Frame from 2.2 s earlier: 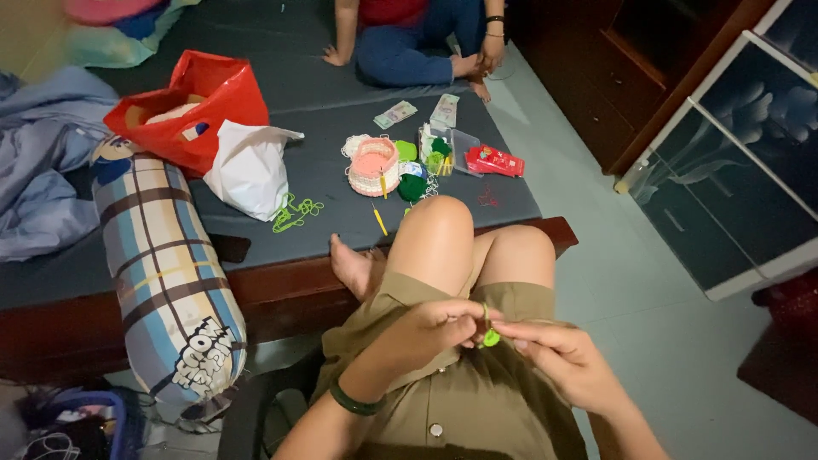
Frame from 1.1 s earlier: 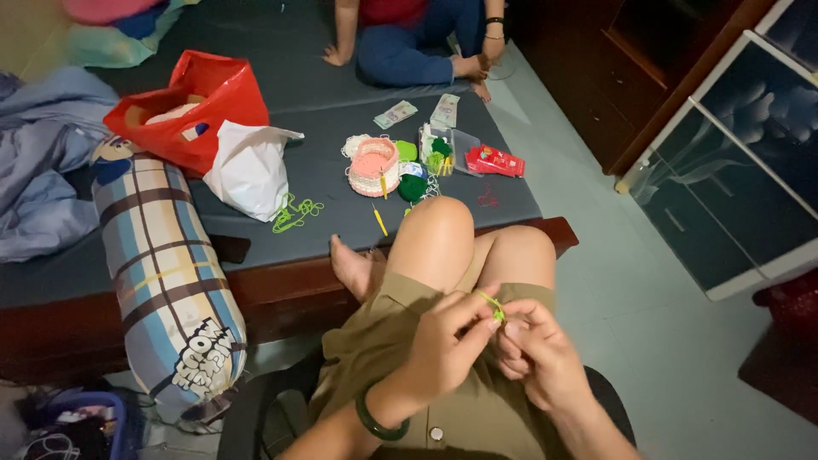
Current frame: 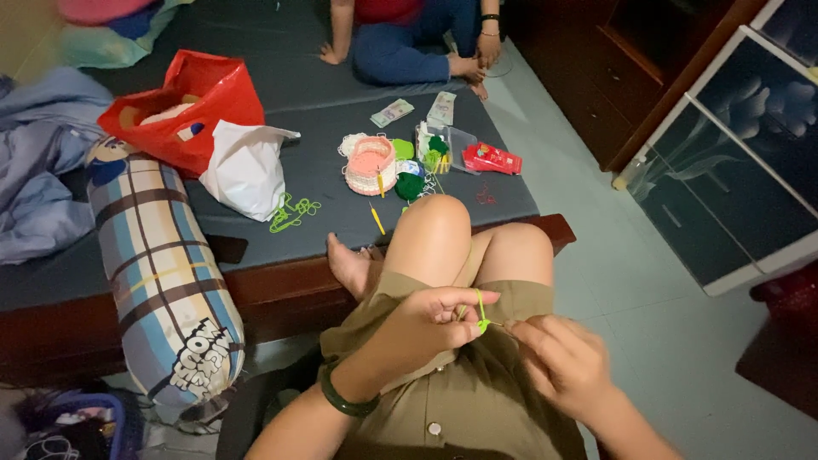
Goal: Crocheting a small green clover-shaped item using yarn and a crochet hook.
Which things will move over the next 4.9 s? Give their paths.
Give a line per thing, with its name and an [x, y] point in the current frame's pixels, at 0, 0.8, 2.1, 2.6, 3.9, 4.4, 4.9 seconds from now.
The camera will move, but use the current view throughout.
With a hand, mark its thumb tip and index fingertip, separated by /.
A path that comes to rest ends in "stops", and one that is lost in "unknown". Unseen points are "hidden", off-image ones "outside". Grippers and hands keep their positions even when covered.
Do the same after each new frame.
small green crochet piece with yarn: [483, 326] [488, 322] [486, 309] [486, 297] [490, 303] [508, 302] [497, 303]
thin orange crochet hook: [497, 325] [499, 325] hidden hidden hidden [512, 307] [510, 304]
left hand: [472, 333]/[497, 304] [479, 332]/[502, 312] [480, 316]/[494, 292] [483, 308]/[490, 280] [483, 312]/[501, 295] [500, 311]/[504, 266] [490, 313]/[502, 269]
right hand: [525, 347]/[516, 327] [517, 338]/[499, 320] [523, 342]/[500, 317] [509, 321]/[497, 304] [527, 336]/[500, 312] [519, 316]/[516, 301] [529, 324]/[523, 308]

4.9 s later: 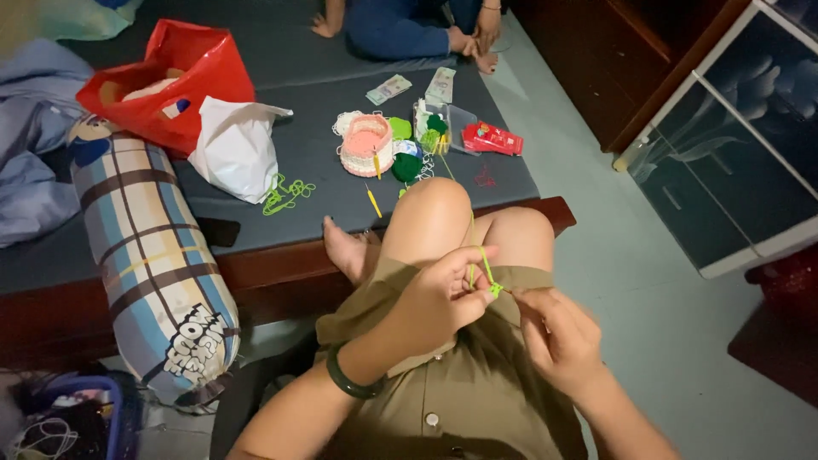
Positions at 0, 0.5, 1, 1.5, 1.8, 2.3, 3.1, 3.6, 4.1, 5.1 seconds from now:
small green crochet piece with yarn: [495, 290] [481, 297] [480, 303] [494, 302] [493, 305] [486, 309] [489, 316] stops
thin orange crochet hook: [507, 291] [497, 295] [501, 308] [506, 298] [501, 295] [494, 302] hidden hidden hidden [486, 293]
left hand: [487, 300]/[500, 255] [466, 302]/[498, 275] [468, 303]/[505, 292] [487, 312]/[506, 286] [469, 308]/[492, 281] [474, 315]/[490, 282] [483, 327]/[498, 297] [476, 313]/[486, 290] [473, 312]/[489, 293] [462, 299]/[480, 281]
right hand: [527, 311]/[520, 295] [531, 312]/[517, 298] [521, 318]/[513, 310] [524, 312]/[510, 298] [523, 316]/[508, 298] [514, 323]/[493, 302] [501, 325]/[495, 321] [494, 324]/[494, 324] [499, 323]/[494, 324] [491, 308]/[489, 317]

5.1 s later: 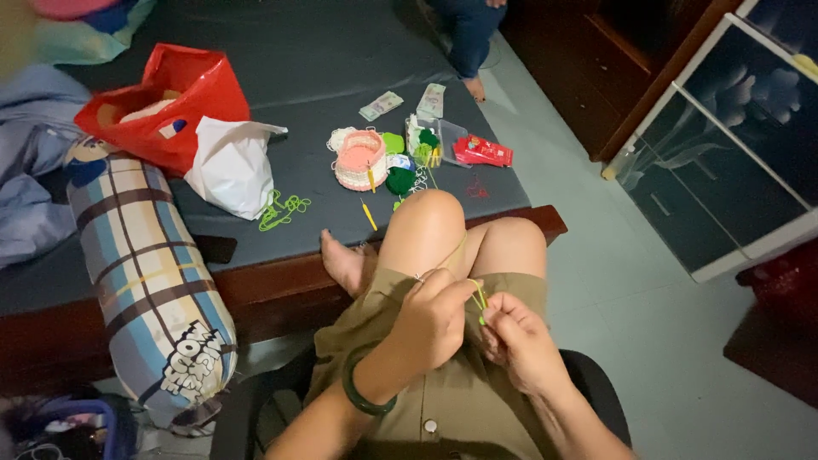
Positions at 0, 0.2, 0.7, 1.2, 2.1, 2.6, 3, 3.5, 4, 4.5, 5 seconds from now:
small green crochet piece with yarn: [482, 318] [482, 320] [495, 300] [485, 304] [473, 304] [466, 304] [461, 305] [461, 306] [464, 305] [462, 306] [469, 301]
thin orange crochet hook: [483, 296] [483, 297] [501, 287] [493, 296] hidden hidden hidden hidden hidden hidden hidden
left hand: [460, 302]/[478, 284] [460, 300]/[476, 286] [461, 312]/[477, 286] [483, 321]/[484, 280] [471, 315]/[474, 283] [462, 318]/[463, 291] [459, 319]/[462, 296] [458, 317]/[462, 296] [462, 317]/[463, 299] [460, 318]/[464, 298] [461, 320]/[469, 302]
right hand: [489, 311]/[487, 320] [490, 315]/[487, 318] [504, 309]/[496, 298] [495, 319]/[490, 300] [485, 332]/[483, 314] [485, 332]/[475, 311] [490, 336]/[471, 312] [491, 337]/[470, 313] [491, 335]/[473, 312] [493, 340]/[474, 314] [496, 341]/[475, 317]

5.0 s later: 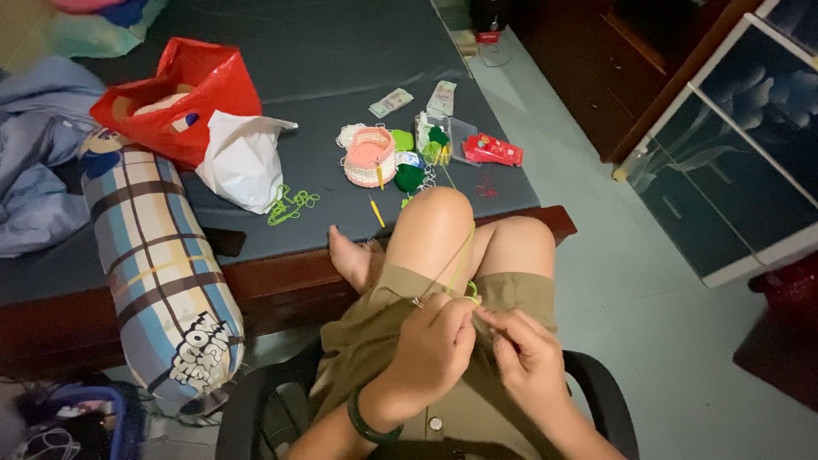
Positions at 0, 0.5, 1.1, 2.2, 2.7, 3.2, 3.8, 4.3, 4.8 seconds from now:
left hand: [466, 319]/[474, 301] [467, 318]/[478, 299] [469, 313]/[472, 292] [470, 305]/[468, 288] [469, 307]/[476, 296] [469, 315]/[463, 279] [464, 319]/[461, 283] [456, 316]/[463, 284] [470, 324]/[482, 291]
right hand: [501, 341]/[480, 317] [493, 329]/[479, 316] [498, 339]/[481, 316] [492, 321]/[480, 303] [490, 325]/[483, 310] [490, 324]/[482, 305] [492, 335]/[478, 310] [495, 332]/[475, 308] [501, 329]/[480, 307]

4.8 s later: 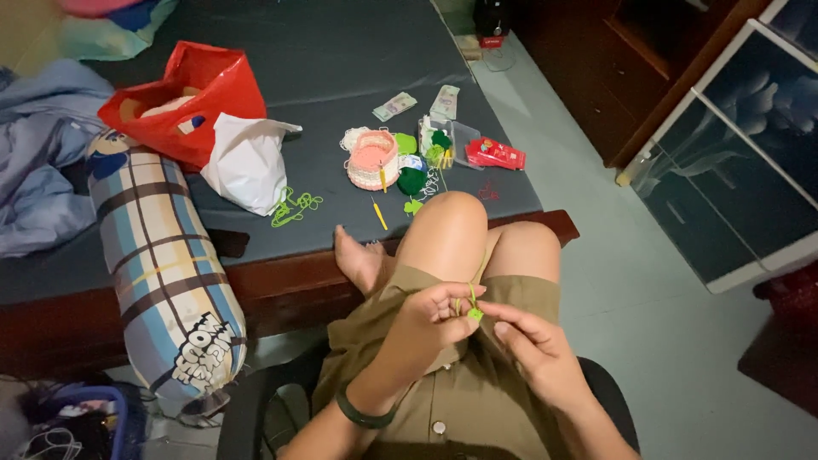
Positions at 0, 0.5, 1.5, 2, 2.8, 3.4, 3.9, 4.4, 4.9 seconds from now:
small green crochet piece with yarn: [476, 314] [472, 312] [474, 328] [476, 329] [490, 319] [487, 316] [487, 324] [498, 318] [491, 350]
thin orange crochet hook: hidden hidden [484, 328] [488, 332] [491, 309] [490, 309] [487, 314] [505, 305] [487, 341]
left hand: [472, 327]/[484, 294] [472, 327]/[484, 296] [475, 340]/[491, 303] [468, 325]/[493, 307] [466, 336]/[480, 308] [482, 338]/[478, 319] [485, 337]/[482, 339] [489, 336]/[495, 320] [470, 321]/[481, 306]
right hand: [503, 332]/[481, 311] [498, 335]/[480, 317] [513, 344]/[498, 330] [522, 349]/[502, 331] [516, 331]/[503, 313] [511, 331]/[496, 315] [513, 334]/[496, 318] [509, 331]/[503, 310] [495, 358]/[491, 357]

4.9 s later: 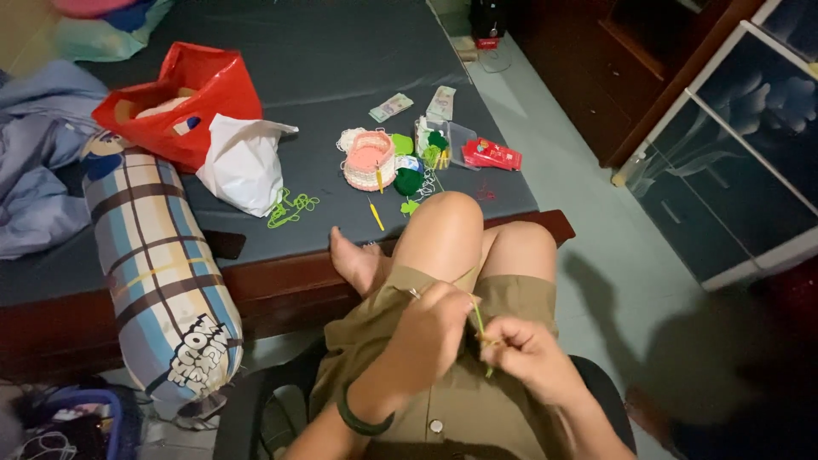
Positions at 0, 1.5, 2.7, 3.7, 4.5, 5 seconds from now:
small green crochet piece with yarn: [487, 348] [502, 368] [423, 361] [420, 367] [401, 385] [400, 381]
thin orange crochet hook: [483, 339] [499, 363] [415, 351] [411, 358] [393, 382] [394, 377]
left hand: [466, 319]/[477, 304] [516, 247]/[532, 209] [371, 310]/[376, 312] stops
right hand: [491, 356]/[487, 355] [510, 374]/[513, 373] [427, 365]/[431, 370] [423, 372]/[427, 375] [407, 391]/[412, 391] [411, 385]/[413, 385]

